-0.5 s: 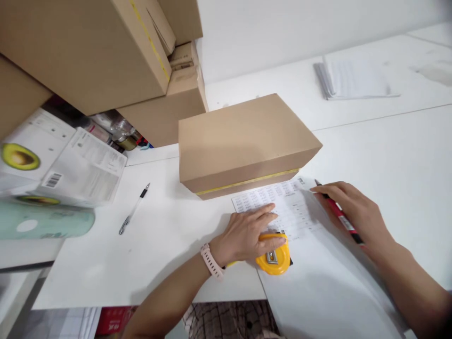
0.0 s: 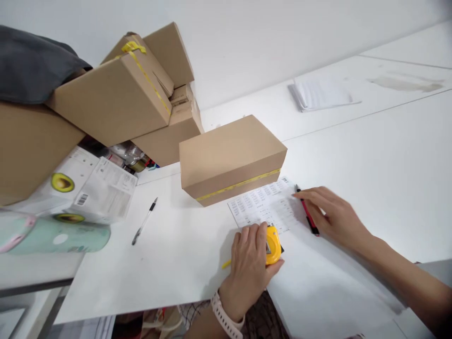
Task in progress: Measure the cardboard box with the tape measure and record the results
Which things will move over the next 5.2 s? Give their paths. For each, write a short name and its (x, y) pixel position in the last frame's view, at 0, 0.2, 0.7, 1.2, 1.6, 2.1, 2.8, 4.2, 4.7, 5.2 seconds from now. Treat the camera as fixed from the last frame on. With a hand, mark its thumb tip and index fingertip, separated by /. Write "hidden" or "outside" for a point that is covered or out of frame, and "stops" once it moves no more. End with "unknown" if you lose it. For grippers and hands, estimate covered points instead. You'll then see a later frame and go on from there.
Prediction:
brown cardboard box with yellow tape: (230, 161) (230, 161) (230, 161) (230, 161) (232, 164) (223, 165) (229, 166) (241, 154) (236, 154) (237, 162)
yellow tape measure: (272, 246) (271, 252) (179, 205) (150, 173) (162, 166) (197, 220) (266, 211) (168, 201) (221, 233) (274, 264)
left hand: (282, 265)/(270, 225) (285, 271)/(266, 226) (188, 208)/(169, 178) (145, 159)/(150, 165) (157, 155)/(163, 160) (194, 224)/(203, 203) (261, 211)/(268, 202) (167, 196)/(166, 180) unknown
right hand: (304, 204)/(289, 198) (286, 236)/(268, 227) (316, 132)/(315, 131) (263, 121)/(272, 121) (253, 127)/(263, 134) (253, 105)/(261, 117) (215, 125)/(226, 130) (251, 101)/(261, 117) (247, 109)/(233, 104) (247, 119)/(225, 122)

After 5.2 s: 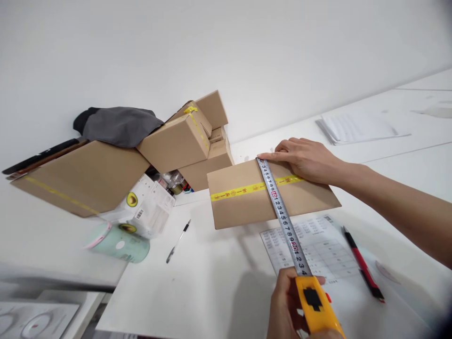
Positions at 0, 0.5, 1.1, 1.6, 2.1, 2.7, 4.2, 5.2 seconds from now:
yellow tape measure: (317, 307) (328, 327) (329, 334) (329, 330) (336, 335) (311, 280) hidden hidden
red and black pen: (362, 264) (362, 264) (362, 264) (362, 264) (362, 267) (357, 264) (338, 225) (340, 224)
left hand: outside/(312, 284) outside/(312, 293) outside/(326, 308) outside/(313, 290) outside/(304, 280) (315, 294)/(310, 262) (331, 298)/(318, 252) (330, 296)/(317, 251)
right hand: (279, 157)/(258, 158) (274, 167)/(268, 155) (310, 188)/(297, 180) (329, 210)/(316, 195) (333, 236)/(341, 229) (352, 250)/(342, 236) (306, 223)/(322, 234) (309, 224)/(324, 234)

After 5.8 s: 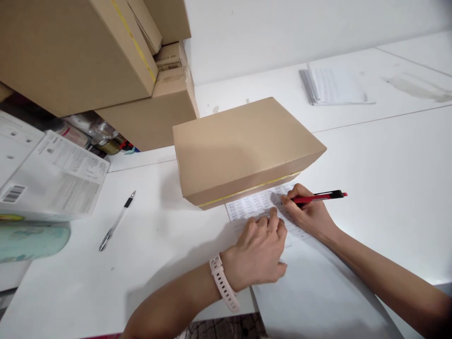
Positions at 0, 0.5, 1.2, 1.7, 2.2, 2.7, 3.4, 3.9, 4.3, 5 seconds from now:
brown cardboard box with yellow tape: (244, 153) (244, 153) (244, 153) (244, 153) (244, 153) (244, 153) (248, 161) stops
yellow tape measure: hidden hidden hidden (273, 259) (286, 286) (174, 238) (144, 156) (146, 161) (142, 169) (293, 252)
red and black pen: (315, 197) (316, 196) (316, 197) (297, 238) stops
left hand: (286, 262)/(281, 222) (286, 262)/(281, 221) (286, 263)/(280, 221) (283, 270)/(283, 222) (297, 320)/(275, 233) (187, 237)/(161, 177) (140, 137)/(147, 143) (139, 138)/(148, 154) (138, 155)/(143, 148) (288, 229)/(292, 216)
right hand: (280, 197)/(292, 205) (279, 196)/(292, 205) (282, 195)/(295, 204) (311, 221)/(292, 214) (308, 261)/(279, 252) (398, 123)/(375, 150) (285, 110)/(284, 128) (281, 113)/(284, 127) (288, 110)/(293, 129) (296, 102)/(284, 117)

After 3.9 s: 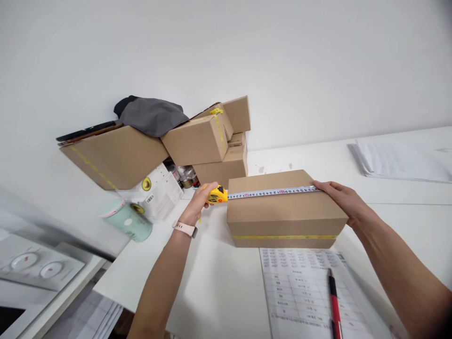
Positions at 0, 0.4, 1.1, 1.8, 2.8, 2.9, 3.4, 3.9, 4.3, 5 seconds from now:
brown cardboard box with yellow tape: (284, 209) (282, 211) (282, 211) (276, 213) (279, 213) (282, 216) (281, 206) (282, 209) (280, 212) (273, 213)
yellow tape measure: (216, 195) (215, 198) (289, 256) (296, 249) (229, 255) (226, 247) (247, 257) (291, 313) (303, 315) outside
left hand: (218, 183)/(217, 191) (220, 191)/(218, 188) (281, 234)/(299, 246) (294, 231)/(301, 243) (233, 253)/(227, 236) (230, 244)/(226, 228) (257, 264)/(247, 232) (299, 330)/(288, 279) outside/(301, 282) outside/(306, 326)
right hand: (310, 182)/(317, 192) (316, 181)/(325, 195) (313, 179)/(310, 185) (268, 177)/(262, 173) (346, 208)/(334, 195) (341, 205)/(329, 192) (301, 168)/(292, 173) (300, 175)/(276, 169) (302, 178)/(276, 172) (302, 231)/(300, 214)

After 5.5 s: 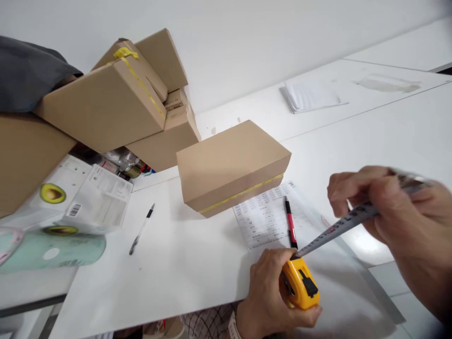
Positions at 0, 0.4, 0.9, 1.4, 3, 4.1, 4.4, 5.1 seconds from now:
brown cardboard box with yellow tape: (232, 169) (232, 169) (232, 169) (229, 154) (255, 156) stops
yellow tape measure: (301, 282) (296, 280) (238, 225) (210, 175) (219, 156) stops
red and black pen: (291, 224) (291, 224) (296, 224) (308, 213) (347, 208) (301, 184) stops
left hand: (317, 316)/(292, 252) (318, 315)/(285, 252) (251, 233)/(229, 207) (218, 181)/(204, 155) (289, 225)/(286, 215) (295, 232)/(287, 210) stops
right hand: (361, 183)/(332, 201) (301, 256)/(283, 240) (288, 214)/(283, 207) (315, 216)/(306, 206) (327, 192)/(306, 189) (276, 189)/(290, 197) stops

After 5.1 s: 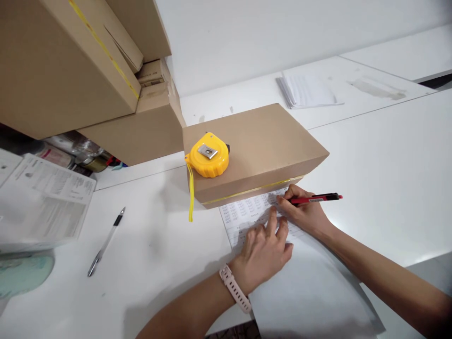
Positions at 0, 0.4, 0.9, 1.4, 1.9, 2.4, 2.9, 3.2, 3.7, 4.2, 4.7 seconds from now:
yellow tape measure: (209, 155) (209, 155) (209, 155) (209, 155) (209, 155) (209, 155) (206, 154) (212, 160) (256, 236) (130, 166) (166, 159)
red and black pen: (311, 199) (313, 198) (312, 197) (313, 197) (314, 197) (328, 232) (326, 246) stops
left hand: (289, 243)/(282, 218) (289, 243)/(282, 219) (289, 243)/(282, 219) (289, 243)/(282, 219) (288, 243)/(281, 218) (286, 242)/(281, 219) (228, 169)/(201, 139) (237, 175)/(210, 148) (297, 286)/(249, 202) (110, 162)/(124, 160) (145, 151)/(155, 153)
right hand: (275, 196)/(289, 205) (276, 196)/(289, 204) (277, 197)/(291, 204) (278, 196)/(291, 204) (279, 196)/(292, 203) (321, 215)/(306, 206) (325, 211)/(314, 196) (338, 213)/(326, 202) (360, 224)/(303, 220) (323, 109)/(326, 115) (296, 120)/(287, 133)

